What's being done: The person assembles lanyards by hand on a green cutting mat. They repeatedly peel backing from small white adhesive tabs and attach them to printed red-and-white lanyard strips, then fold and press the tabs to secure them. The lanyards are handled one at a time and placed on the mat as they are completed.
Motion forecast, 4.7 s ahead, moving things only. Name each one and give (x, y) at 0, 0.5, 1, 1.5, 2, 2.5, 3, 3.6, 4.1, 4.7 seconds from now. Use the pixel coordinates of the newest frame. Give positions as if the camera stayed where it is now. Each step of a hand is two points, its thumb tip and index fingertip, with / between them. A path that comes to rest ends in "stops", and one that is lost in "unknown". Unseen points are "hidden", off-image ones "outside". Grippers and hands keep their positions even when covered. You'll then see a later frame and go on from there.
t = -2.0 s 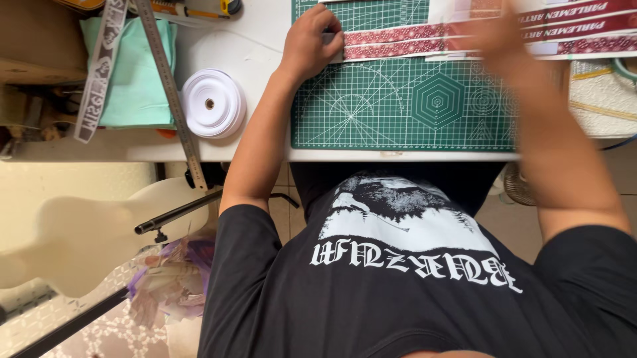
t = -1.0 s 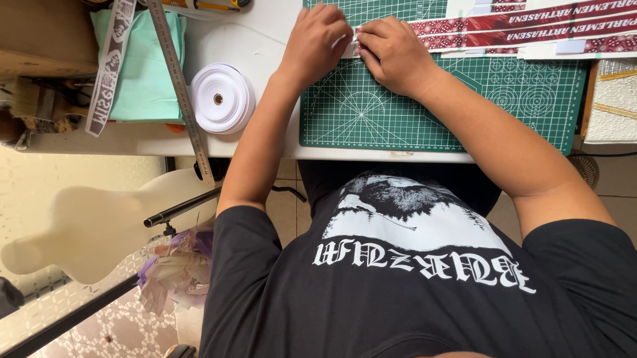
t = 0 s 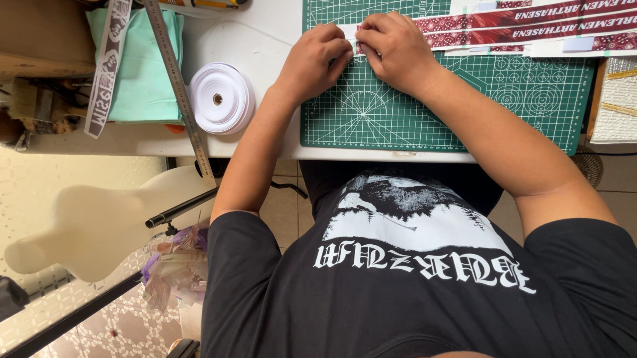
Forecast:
red-and-white printed double lanyard strip: (490, 28) (494, 20) (492, 20) (492, 22) (495, 26) (499, 22) stops
small white adhesive tab: hidden (342, 25) (341, 25) (338, 27) (349, 28) hidden hidden hidden (340, 48) hidden
left hand: (349, 54)/(346, 52) (344, 31)/(344, 21) (340, 29)/(342, 27) (339, 35)/(343, 23) (353, 35)/(358, 24) (352, 51)/(353, 49) (348, 69)/(347, 55) (351, 79)/(352, 78) (332, 49)/(340, 48) outside
right hand: (361, 48)/(360, 41) (355, 60)/(355, 41) (361, 57)/(357, 38) (371, 50)/(372, 32) (367, 47)/(369, 39) (363, 48)/(365, 41) (367, 46)/(366, 42) (364, 45)/(366, 40) (345, 50)/(343, 48) (338, 70)/(335, 62)

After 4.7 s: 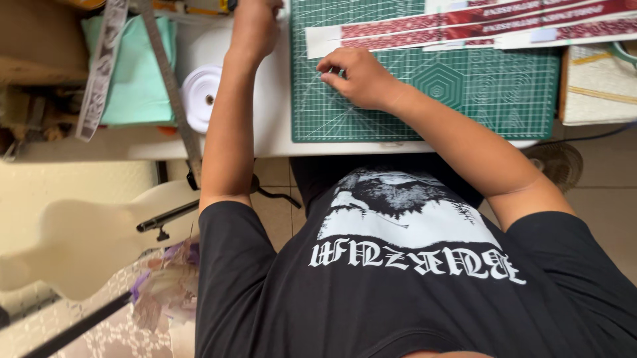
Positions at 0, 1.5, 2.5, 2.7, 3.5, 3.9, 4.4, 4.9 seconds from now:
red-and-white printed double lanyard strip: (468, 24) (481, 17) (474, 19) (472, 19) stops
left hand: (273, 13)/(277, 8) (284, 39)/(279, 21) (382, 12)/(379, 10) (373, 25)/(374, 24) (380, 46)/(378, 45) (374, 54)/(376, 53) (371, 68)/(375, 66) (385, 51)/(387, 45)
right hand: (323, 77)/(320, 69) (402, 32)/(404, 24) (390, 20)/(393, 17) (390, 19)/(389, 13) (391, 30)/(385, 26) (392, 29)/(385, 24) (387, 33)/(387, 24) (389, 34)/(389, 23)

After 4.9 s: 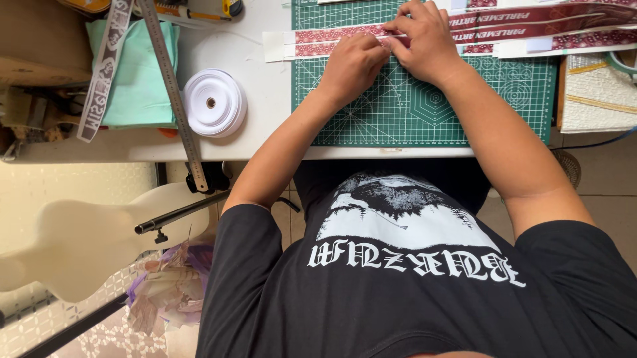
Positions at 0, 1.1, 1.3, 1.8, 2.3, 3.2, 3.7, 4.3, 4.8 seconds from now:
red-and-white printed double lanyard strip: (468, 27) (467, 28) (467, 29) (471, 28) (505, 24) (541, 17) (506, 18) (480, 17) (468, 19)
left hand: (385, 59)/(387, 53) (294, 11)/(294, 5) (300, 6)/(296, 6) (267, 3)/outside outside (389, 45)/(387, 20) (371, 46)/(367, 27) (314, 52)/(300, 31) (372, 33)/(372, 18)
right hand: (389, 43)/(389, 33) (389, 45)/(394, 29) (389, 46)/(393, 30) (384, 46)/(389, 28) (387, 46)/(390, 26) (424, 31)/(430, 10) (484, 9)/(486, 1) (399, 25)/(398, 15) (385, 34)/(390, 23)

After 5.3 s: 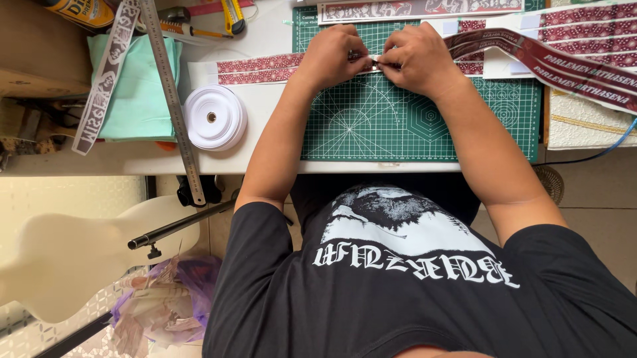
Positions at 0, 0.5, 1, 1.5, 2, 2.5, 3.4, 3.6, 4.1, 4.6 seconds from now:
right hand: (380, 66)/(386, 66) (379, 63)/(386, 63) (376, 56)/(386, 63) (377, 55)/(386, 60) (376, 59)/(382, 61) (378, 58)/(381, 62) (381, 58)/(384, 51) (385, 52)/(385, 51) (379, 64)/(379, 58) (381, 62)/(374, 54)

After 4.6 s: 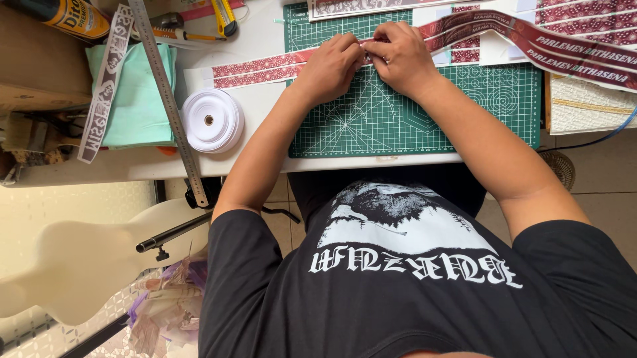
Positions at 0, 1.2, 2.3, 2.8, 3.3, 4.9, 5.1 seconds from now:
red-and-white printed double lanyard strip: (438, 34) (431, 35) (419, 42) (422, 41) (439, 34) (416, 48) (411, 44)
left hand: (357, 62)/(358, 58) (329, 67)/(330, 62) (289, 15)/(285, 18) (277, 19)/(274, 14) (314, 41)/(310, 22) (295, 68)/(286, 45) (295, 62)/(286, 37)
right hand: (373, 55)/(366, 47) (370, 68)/(366, 49) (354, 39)/(350, 24) (474, 8)/(484, 7) unknown

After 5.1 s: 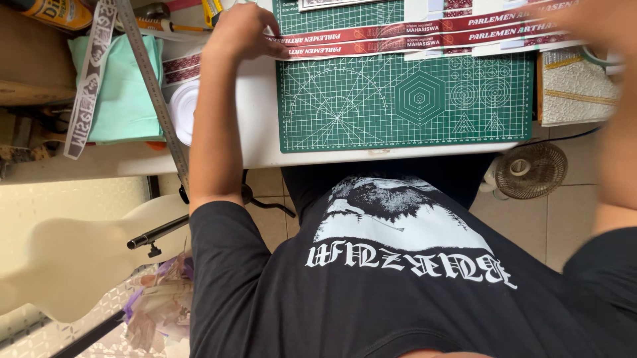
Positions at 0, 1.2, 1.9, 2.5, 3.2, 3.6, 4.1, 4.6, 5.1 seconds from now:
left hand: (283, 58)/(274, 32) (363, 35)/(358, 32) outside outside/(354, 6) outside (331, 1)/(328, 0) (350, 14)/(349, 1) (317, 2)/outside (235, 9)/outside
right hand: (496, 43)/(503, 10) (376, 98)/(383, 42) (361, 86)/(380, 33) (379, 44)/(383, 20) (376, 28)/(379, 15) (359, 3)/outside (365, 15)/(355, 9) (360, 23)/(347, 14) (382, 3)/outside

